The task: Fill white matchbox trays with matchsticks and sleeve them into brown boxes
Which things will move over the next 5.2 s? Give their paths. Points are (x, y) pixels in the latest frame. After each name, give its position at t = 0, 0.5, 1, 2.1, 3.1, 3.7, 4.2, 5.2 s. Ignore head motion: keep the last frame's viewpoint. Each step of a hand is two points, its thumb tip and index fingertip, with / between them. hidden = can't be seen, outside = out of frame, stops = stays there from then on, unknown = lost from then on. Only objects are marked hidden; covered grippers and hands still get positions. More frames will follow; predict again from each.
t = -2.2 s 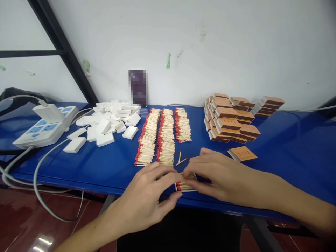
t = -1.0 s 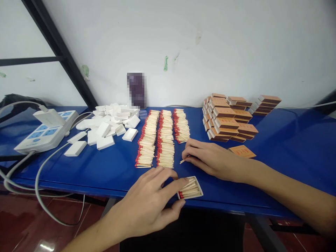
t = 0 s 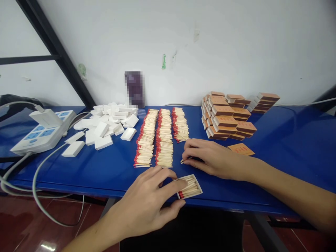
white matchbox tray: (188, 187) (188, 186) (188, 185) (182, 178) (185, 179) (188, 187) hidden hidden
brown matchbox sleeve: (242, 150) (242, 150) (242, 150) (242, 150) (240, 156) (200, 188) (188, 227) (261, 109)
few loose matchsticks: (184, 160) (191, 158) (196, 152) (178, 173) hidden hidden hidden hidden
left hand: (180, 199)/(188, 186) (179, 197)/(187, 177) (179, 197)/(187, 179) (177, 188)/(186, 181) (176, 189)/(188, 179) (176, 199)/(184, 173) (189, 250)/(182, 205) (177, 199)/(184, 197)
right hand: (186, 161)/(185, 163) (192, 158)/(192, 161) (200, 153)/(198, 157) (187, 178)/(187, 182) (246, 167)/(230, 158) (199, 200)/(193, 186) (194, 247)/(181, 229) (260, 110)/(256, 111)

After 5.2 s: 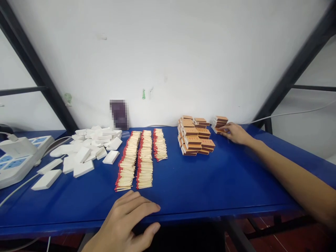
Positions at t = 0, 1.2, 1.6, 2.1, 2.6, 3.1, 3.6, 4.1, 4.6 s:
white matchbox tray: (111, 157) (124, 193) (167, 209) (167, 207) stops
brown matchbox sleeve: (193, 140) (193, 141) (194, 141) (194, 142) (201, 171) hidden hidden hidden hidden
left hand: (155, 217)/(161, 214) (112, 218)/(120, 214) (158, 221)/(161, 223) (157, 217)/(162, 217) (160, 223)/(165, 211) (156, 245)/(169, 215) outside/(168, 237) (145, 244)/outside (143, 239)/(162, 251)
right hand: (219, 130)/(218, 131) (197, 145)/(197, 141) (195, 145)/(198, 138) (196, 145)/(200, 141) (203, 179)/(199, 165) (165, 158)/(166, 160) (168, 162)/(170, 166) (168, 164)/(165, 166) (167, 166)/(166, 169)

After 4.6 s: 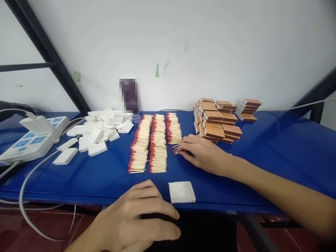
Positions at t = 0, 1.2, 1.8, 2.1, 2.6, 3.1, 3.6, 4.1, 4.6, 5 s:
bunch of red-tipped matchsticks: (177, 149) (178, 152) (180, 156) (180, 156) (179, 156) (179, 154) (179, 154) (179, 155) stops
left hand: (159, 223)/(179, 237) (162, 205)/(175, 206) (166, 208)/(176, 209) (165, 209)/(175, 210) (170, 205)/(178, 182) (171, 200)/(180, 185) (172, 201)/(180, 187) (172, 202)/(180, 186) stops
right hand: (180, 151)/(179, 155) (184, 149)/(179, 150) (188, 156)/(184, 158) (185, 158)/(183, 158) (179, 157)/(177, 157) (180, 153)/(175, 153) (182, 150)/(177, 149) (182, 152)/(178, 156) (182, 156)/(178, 156) (181, 157)/(178, 159)

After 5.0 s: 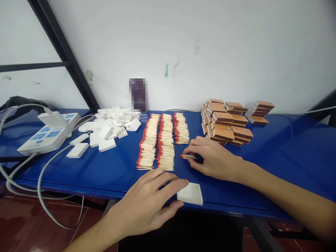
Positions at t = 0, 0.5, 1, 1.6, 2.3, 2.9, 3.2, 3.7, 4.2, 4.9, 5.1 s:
right hand: (188, 157)/(185, 158) (187, 145)/(183, 145) (186, 145)/(186, 147) (189, 148)/(190, 153) (189, 143)/(185, 145) (188, 148)/(187, 153) (188, 149)/(188, 153) (188, 145)/(183, 147) (186, 144)/(186, 150) (189, 149)/(184, 151) (189, 149)/(182, 151)

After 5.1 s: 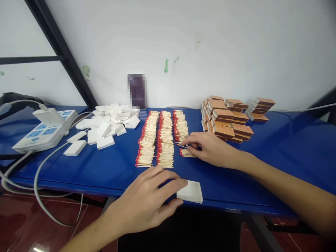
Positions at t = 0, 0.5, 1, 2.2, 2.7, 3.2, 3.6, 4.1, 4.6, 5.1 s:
white matchbox tray: (190, 192) (189, 191) (189, 191) (186, 185) (185, 182) stops
bunch of red-tipped matchsticks: (187, 153) (189, 157) (188, 162) (190, 157) (194, 159) (194, 158) (192, 157) (183, 179) (184, 181) (184, 183)
left hand: (180, 198)/(187, 186) (180, 200)/(187, 187) (179, 199)/(187, 185) (177, 193)/(184, 180) (176, 191)/(182, 176) (177, 191)/(182, 176) (176, 189)/(181, 170) (174, 188)/(175, 172) (176, 189)/(179, 181) (182, 194)/(175, 185)
right hand: (189, 146)/(182, 149) (187, 158)/(190, 157) (187, 163)/(193, 164) (195, 156)/(191, 161) (197, 159)/(196, 162) (200, 162)/(201, 163) (199, 160)/(199, 160) (190, 181)/(189, 184) unknown

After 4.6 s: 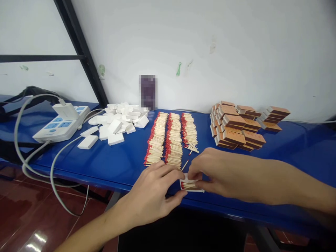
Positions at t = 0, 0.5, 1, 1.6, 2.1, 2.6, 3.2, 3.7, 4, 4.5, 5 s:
white matchbox tray: (192, 183) (191, 182) (188, 181) (193, 191) (188, 184) (190, 185) (192, 189) stops
bunch of red-tipped matchsticks: (191, 183) (191, 185) (186, 184) (192, 195) (187, 188) (190, 189) (191, 194) stops
single matchstick: (185, 165) (185, 165) (200, 165) (200, 173) hidden hidden hidden hidden hidden hidden hidden
left hand: (183, 190)/(187, 182) (189, 195)/(182, 185) (182, 189)/(187, 179) (188, 200)/(193, 182) (186, 192)/(187, 179) (187, 195)/(191, 181) (186, 198)/(190, 191) stops

